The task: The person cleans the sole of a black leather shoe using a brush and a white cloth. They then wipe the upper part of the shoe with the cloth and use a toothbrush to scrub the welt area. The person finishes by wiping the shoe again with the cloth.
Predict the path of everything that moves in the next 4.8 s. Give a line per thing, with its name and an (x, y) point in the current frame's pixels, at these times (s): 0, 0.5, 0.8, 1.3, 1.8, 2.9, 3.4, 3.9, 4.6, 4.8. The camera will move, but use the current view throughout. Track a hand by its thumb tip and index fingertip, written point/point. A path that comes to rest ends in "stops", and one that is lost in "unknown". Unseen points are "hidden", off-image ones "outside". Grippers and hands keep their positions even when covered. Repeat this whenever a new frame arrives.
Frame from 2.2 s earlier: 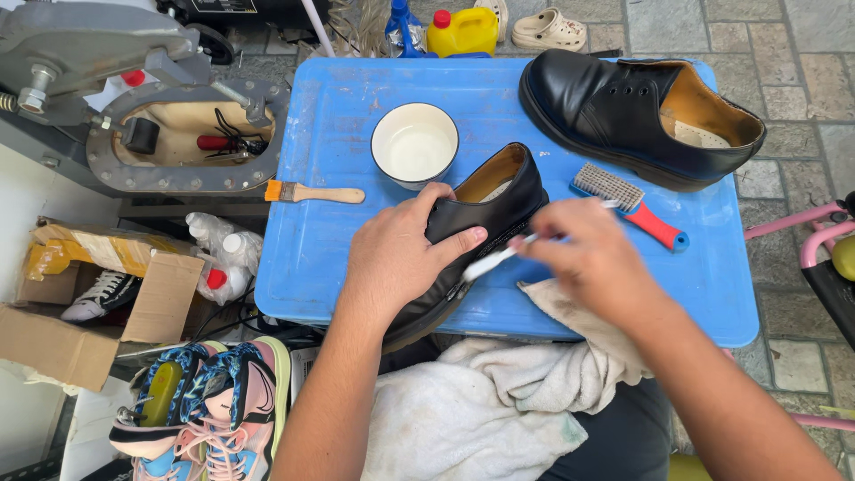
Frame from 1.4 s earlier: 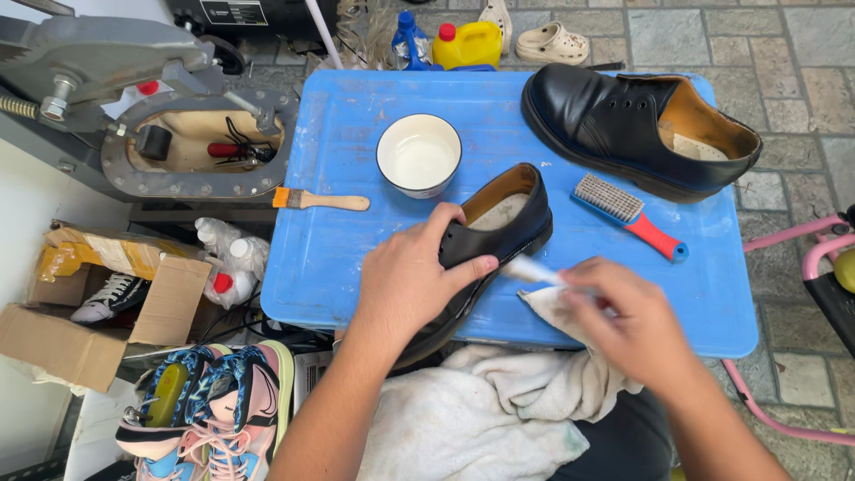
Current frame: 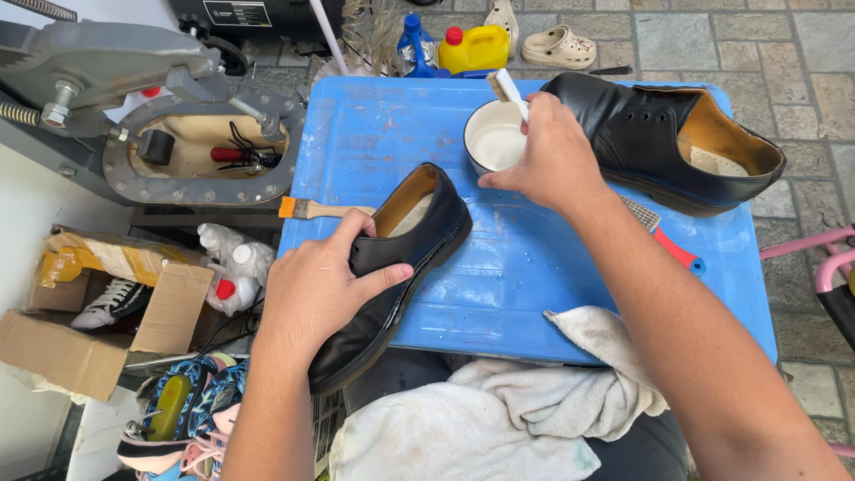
black leather shoe: (394, 265) (414, 260) (418, 255) (439, 247) (433, 260) (433, 279) (440, 285) stops
white toothbrush: (518, 103) (503, 78) (509, 80) (514, 105) (516, 114) (515, 335) (517, 309) (513, 279) (488, 338) (510, 282)
white enamel bowl: (498, 139) (482, 113) (479, 119) (485, 124) stops
left hand: (412, 273)/(367, 241) (434, 281)/(402, 235) (440, 271)/(410, 229) (463, 264)/(432, 227) (463, 269)/(427, 229) (449, 240)/(403, 246) (462, 246)/(409, 247) (463, 247)/(411, 247) (463, 248)/(400, 231) (462, 247)/(393, 236)
right hand: (486, 186)/(528, 111) (469, 162)/(510, 98) (499, 109)/(524, 96) (541, 116)/(521, 103) (533, 118)/(522, 109) (532, 348)/(514, 331) (545, 314)/(517, 306) (517, 304)/(496, 310) (492, 373)/(482, 374) (504, 322)/(493, 315)

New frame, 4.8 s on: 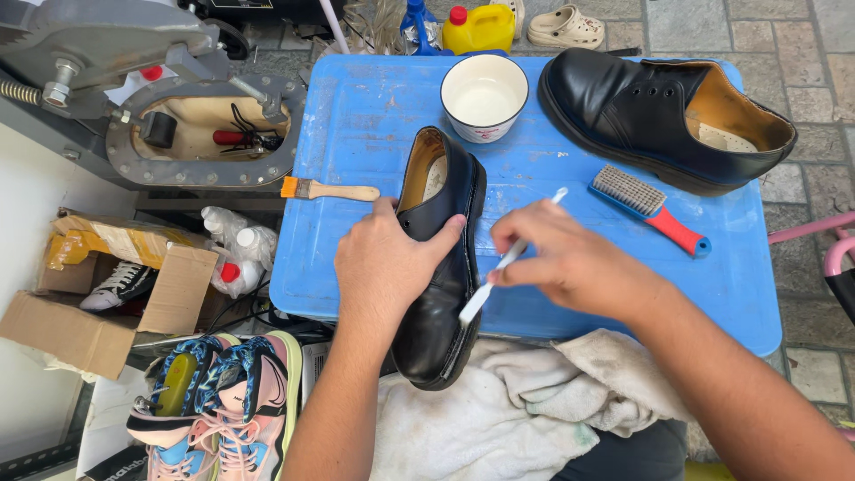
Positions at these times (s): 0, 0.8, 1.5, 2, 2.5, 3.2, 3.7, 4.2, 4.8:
black leather shoe: (441, 261) (439, 262) (436, 256) (443, 255) (428, 251) (418, 252) (418, 247) (413, 243) (410, 244)
white toothbrush: (512, 257) (507, 329) (511, 352) (493, 383) (499, 284) (535, 106) (529, 93) (550, 205) (511, 229)
left hand: (464, 222)/(393, 212) (461, 219)/(405, 235) (457, 215)/(403, 230) (465, 214)/(406, 233) (440, 218)/(412, 210) (439, 222)/(408, 195) (437, 224)/(408, 199) (432, 223)/(406, 201) (430, 220)/(403, 198)
right hand: (505, 297)/(494, 289) (520, 350)/(510, 334) (514, 369)/(519, 364) (511, 390)/(511, 383) (506, 304)/(503, 298) (543, 121)/(538, 103) (534, 99)/(525, 84) (549, 211)/(549, 199) (518, 242)/(520, 238)

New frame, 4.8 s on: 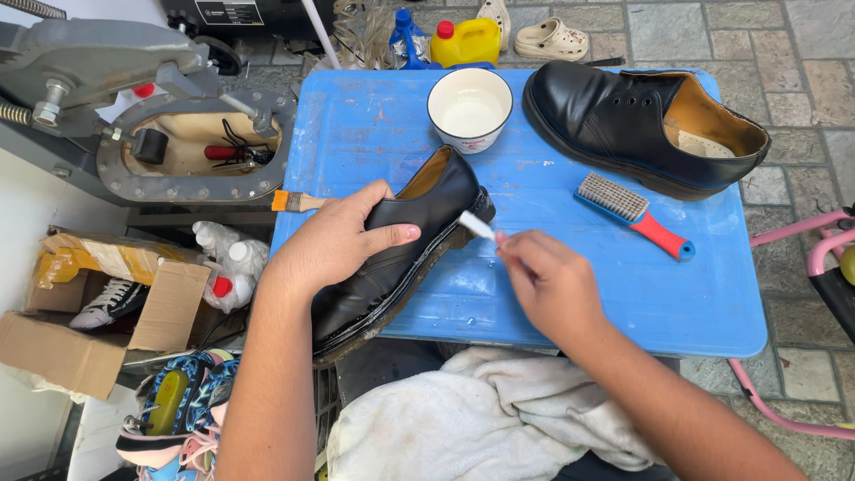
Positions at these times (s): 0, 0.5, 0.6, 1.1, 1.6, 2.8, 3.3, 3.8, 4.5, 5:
white toothbrush: (500, 239) (506, 235) (524, 217) (506, 229) (509, 221) (478, 257) (512, 225) (469, 267) (493, 237) (473, 260)
right hand: (507, 252)/(509, 248) (505, 245)/(508, 240) (517, 223)/(520, 216) (509, 239)/(512, 236) (511, 228)/(513, 228) (489, 273)/(487, 270) (514, 244)/(510, 238) (479, 285)/(475, 280) (498, 259)/(493, 252) (488, 271)/(487, 269)

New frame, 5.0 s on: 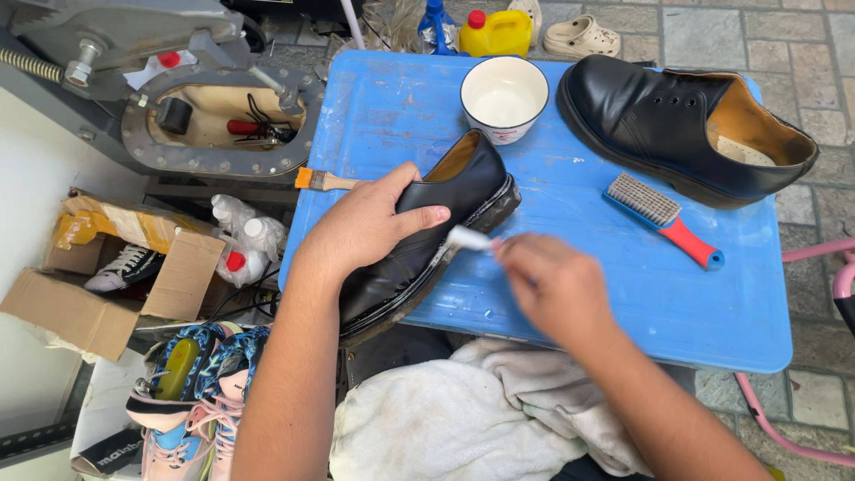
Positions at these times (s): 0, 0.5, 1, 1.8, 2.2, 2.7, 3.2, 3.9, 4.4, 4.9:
black leather shoe: (427, 240) (420, 239) (417, 240) (419, 230) (413, 232) (417, 249) (421, 273) (432, 271) (431, 257) (428, 257)
white toothbrush: (494, 246) (491, 260) (435, 349) (437, 353) (436, 347) (461, 317) (565, 250) (583, 189) (592, 198) (592, 198)
white cloth: (488, 408) (488, 408) (488, 408) (488, 408) (488, 408) (488, 408) (488, 408) (488, 408) (501, 403) (530, 376)
left hand: (446, 216)/(419, 194) (445, 211)/(412, 198) (446, 210)/(405, 192) (445, 203)/(411, 193) (438, 198)/(411, 185) (441, 232)/(401, 212) (454, 267)/(433, 235) (468, 260)/(426, 231) (460, 247)/(417, 230) (460, 240)/(422, 218)
right hand: (509, 258)/(508, 256) (494, 278)/(493, 273) (464, 360)/(452, 348) (457, 361)/(452, 354) (461, 352)/(454, 345) (469, 329)/(466, 319) (560, 258)/(570, 257) (582, 238)/(573, 182) outside/(626, 441) (648, 231)/(633, 214)

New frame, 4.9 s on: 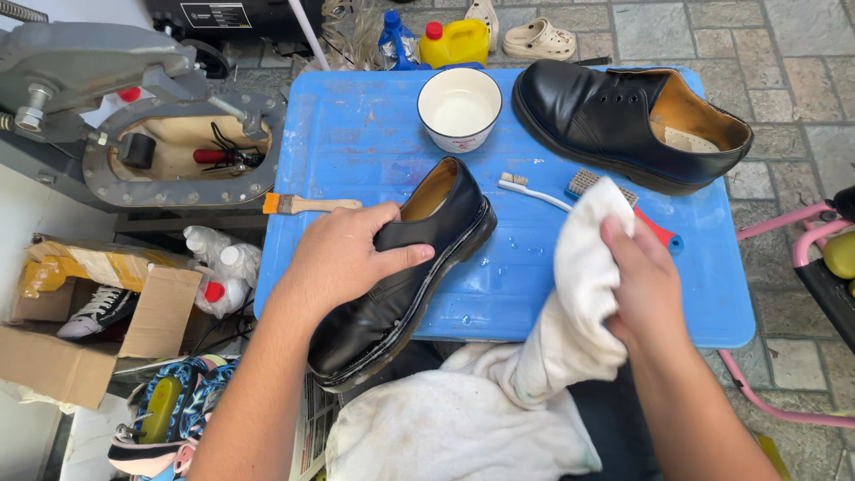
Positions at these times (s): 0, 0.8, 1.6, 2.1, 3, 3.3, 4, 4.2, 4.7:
black leather shoe: (401, 274) (402, 270) (405, 268) (404, 270) (407, 254) (404, 264) stops
white cloth: (514, 381) (517, 388) (487, 380) (462, 392) (431, 377) (415, 402) (432, 404) (439, 405) (431, 402)
left hand: (430, 255)/(392, 236) (428, 250)/(388, 233) (438, 248)/(399, 230) (434, 240)/(399, 223) (438, 239)/(404, 234) (438, 234)/(404, 226) (426, 230)/(392, 230) (431, 239)/(403, 235) (436, 238)/(409, 235)
right hand: (612, 227)/(598, 211) (615, 306)/(594, 295) (487, 240)/(493, 216) (432, 305)/(436, 278) (351, 414)/(320, 387) (411, 367)/(393, 347) (395, 372)/(381, 351) (440, 312)/(422, 292) (394, 362)/(385, 337)

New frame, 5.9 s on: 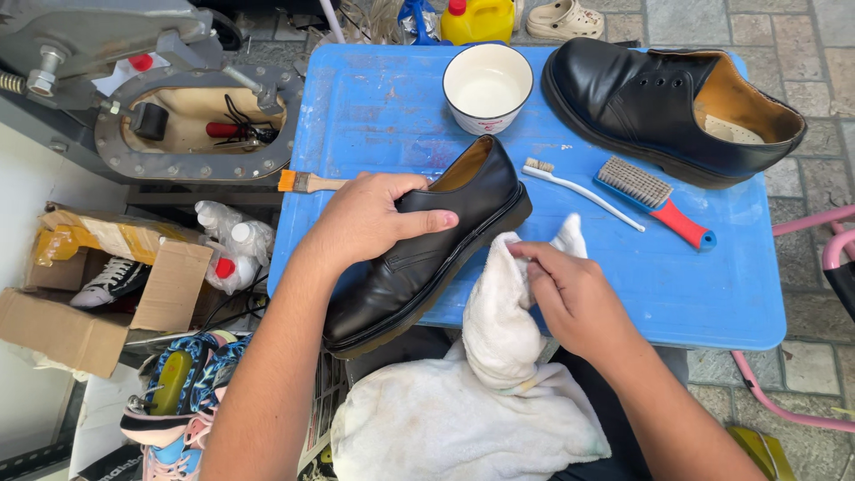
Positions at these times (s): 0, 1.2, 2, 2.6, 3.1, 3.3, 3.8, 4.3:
white cloth: (488, 381) (493, 376) (467, 394) (427, 419) (426, 410) (468, 395) (484, 375) (481, 380)
left hand: (455, 223)/(435, 210) (461, 226)/(427, 214) (452, 222)/(432, 211) (457, 223)/(431, 218) (463, 230)/(428, 223) (464, 231)/(428, 224) (471, 241)/(434, 226) (472, 242)/(436, 226)
right hand: (528, 271)/(511, 249) (500, 247)/(509, 207) (447, 298)/(438, 275) (387, 362)/(375, 334) (407, 349)/(403, 321) (467, 277)/(468, 259) (520, 228)/(530, 212) (505, 257)/(499, 240)

